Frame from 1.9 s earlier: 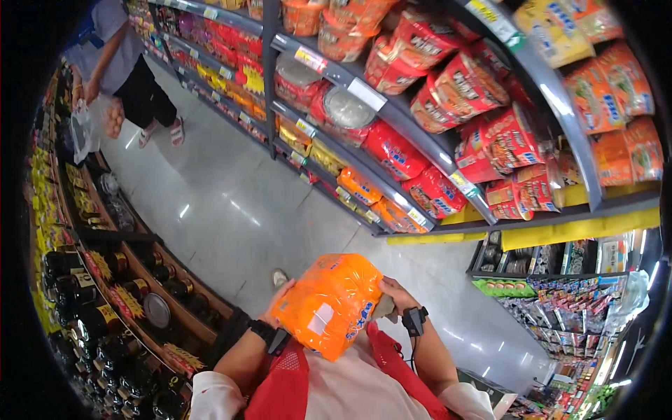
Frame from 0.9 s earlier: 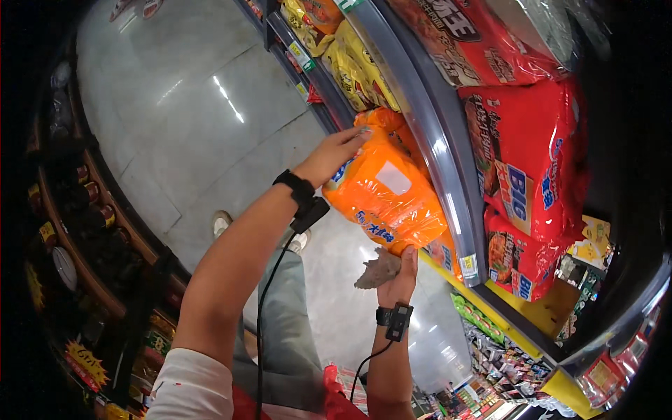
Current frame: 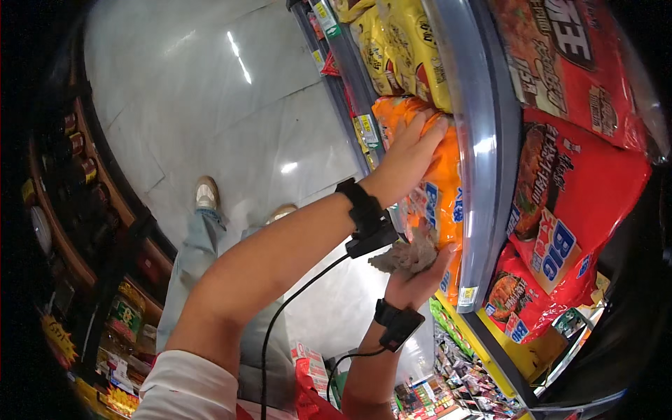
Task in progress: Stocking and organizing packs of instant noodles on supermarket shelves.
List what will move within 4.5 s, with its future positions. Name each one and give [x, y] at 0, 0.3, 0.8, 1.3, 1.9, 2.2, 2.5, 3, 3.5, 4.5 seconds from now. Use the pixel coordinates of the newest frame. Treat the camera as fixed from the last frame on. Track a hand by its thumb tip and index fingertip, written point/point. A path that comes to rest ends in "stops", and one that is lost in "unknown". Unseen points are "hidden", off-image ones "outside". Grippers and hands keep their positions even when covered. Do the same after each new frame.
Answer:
orange instant noodle multipack: [439, 184] [441, 182] [448, 158] [438, 172] stops
orange instant noodle multipack: [452, 279] [452, 279] [452, 279] [452, 279] [441, 260] [440, 276] [415, 299] [286, 412] hidden hidden
gray cleaning cloth: [407, 255] [422, 239] [425, 237] [406, 298] [416, 284] [399, 297] [376, 327] outside hidden hidden
left hand: [442, 122]/[442, 117] [449, 133]/[439, 121] [457, 160]/[446, 115] [305, 250]/[307, 238] [258, 309]/[257, 304] [350, 269]/[351, 258] [342, 265]/[346, 261] [217, 315]/[240, 313] unknown
right hand: [458, 250]/[447, 229] [440, 232]/[450, 217] [459, 234]/[448, 214] [443, 283]/[428, 272] [453, 280]/[441, 279] [438, 294]/[422, 290] [415, 318]/[399, 317] outside unknown

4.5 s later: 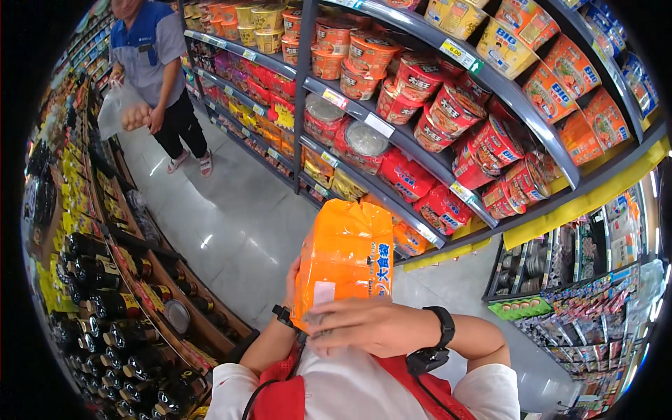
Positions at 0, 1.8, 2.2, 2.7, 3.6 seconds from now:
orange instant noodle multipack: [346, 262] hidden hidden [285, 138] [320, 157]
gray cleaning cloth: [318, 331] [372, 203] [324, 190] [250, 171] [431, 207]
right hand: [346, 336]/[318, 336] [364, 221]/[342, 210] [331, 167]/[320, 162] [274, 198]/[257, 188] [444, 202]/[451, 202]

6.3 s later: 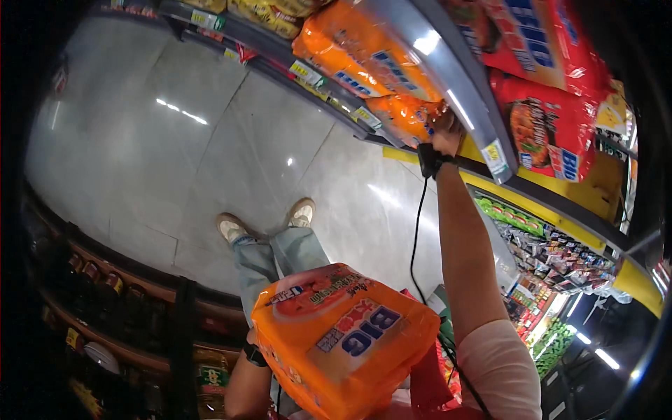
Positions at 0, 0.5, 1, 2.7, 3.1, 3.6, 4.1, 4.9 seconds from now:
orange instant noodle multipack: hidden hidden [363, 245] [457, 133] [451, 126] [428, 128] stops
gray cleaning cloth: hidden [388, 133] [415, 285] [444, 155] [440, 144] [339, 259] hidden hidden
right hand: [432, 119]/[447, 109] [406, 164]/[399, 153] [409, 252]/[403, 267] [477, 155]/[460, 147] [477, 143]/[456, 139] [347, 257]/[340, 255] [352, 254]/[333, 234] [393, 227]/[390, 220]

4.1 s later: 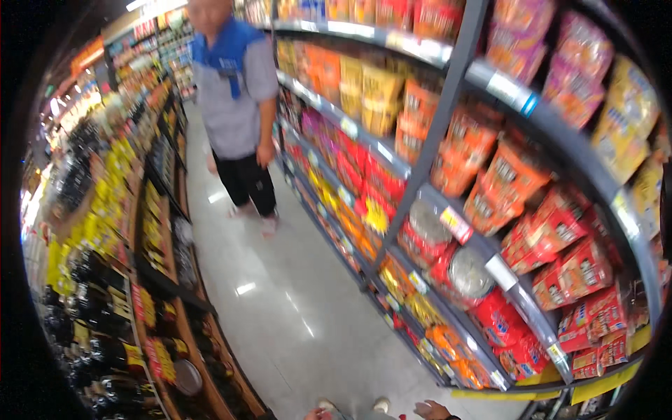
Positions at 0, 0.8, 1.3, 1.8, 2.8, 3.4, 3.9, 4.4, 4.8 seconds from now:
gray cleaning cloth: hidden hidden hidden hidden [394, 344] [385, 357] [373, 373] [349, 402] [355, 411]
left hand: [321, 407]/[323, 414] [371, 419]/[356, 403] outside outside [305, 333]/[306, 325] [244, 316]/[248, 319] [257, 334]/[262, 331] [270, 329]/[269, 328] [267, 352]/[267, 351]
right hand: [423, 416]/[416, 407] [445, 396]/[445, 397] [411, 389]/[412, 392] [344, 360]/[344, 361] [397, 337]/[395, 334] [384, 359]/[388, 359] [368, 380]/[366, 369] [349, 399]/[357, 398] [360, 407]/[361, 409]

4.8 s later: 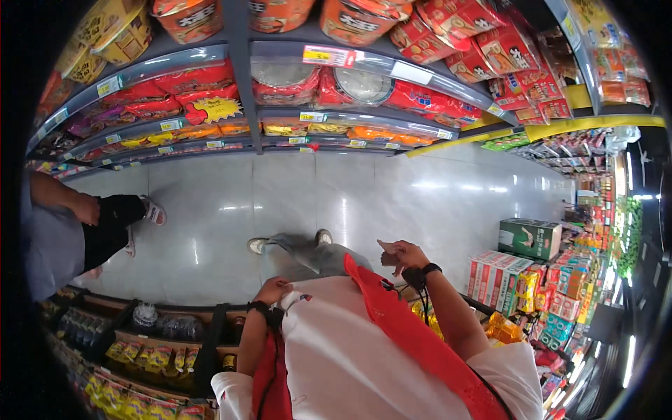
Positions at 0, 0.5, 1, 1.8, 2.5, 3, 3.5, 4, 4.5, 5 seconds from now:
gray cleaning cloth: [391, 256] [402, 261] [372, 243] [209, 226] [151, 245] [50, 245] [45, 230] [81, 261] hidden [114, 223]
left hand: [292, 287]/[290, 286] [314, 319]/[296, 309] [287, 317]/[284, 312] [222, 318]/[222, 314] [162, 304]/[167, 302] [143, 301]/[141, 297] [141, 288]/[140, 285] [122, 313]/[126, 309] [115, 313]/[117, 311] [120, 297]/[123, 292]
right hand: [391, 252]/[390, 249] [399, 260]/[400, 258] [364, 246]/[368, 239] [200, 230]/[202, 227] [147, 245]/[147, 245] [45, 235]/[39, 229] [37, 221]/[35, 208] [75, 258]/[73, 256] unknown

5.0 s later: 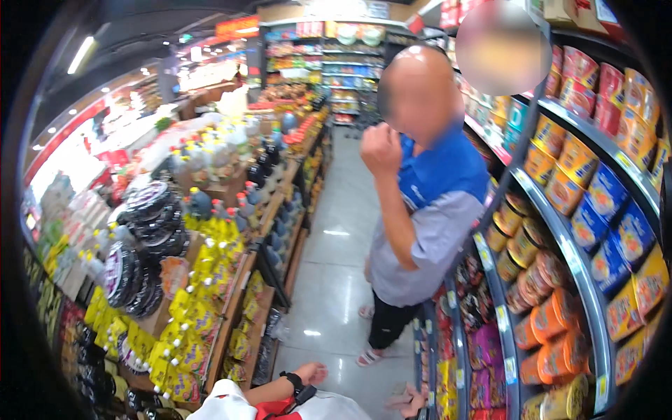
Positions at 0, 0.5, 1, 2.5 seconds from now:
gray cleaning cloth: [400, 400] [343, 360] [312, 287] [384, 214]
left hand: [322, 364]/[326, 367] [300, 344]/[304, 347] [294, 285]/[296, 286] [332, 169]/[334, 171]
right hand: [407, 390]/[401, 387] [343, 352]/[342, 351] [316, 281]/[315, 282] [386, 210]/[385, 214]

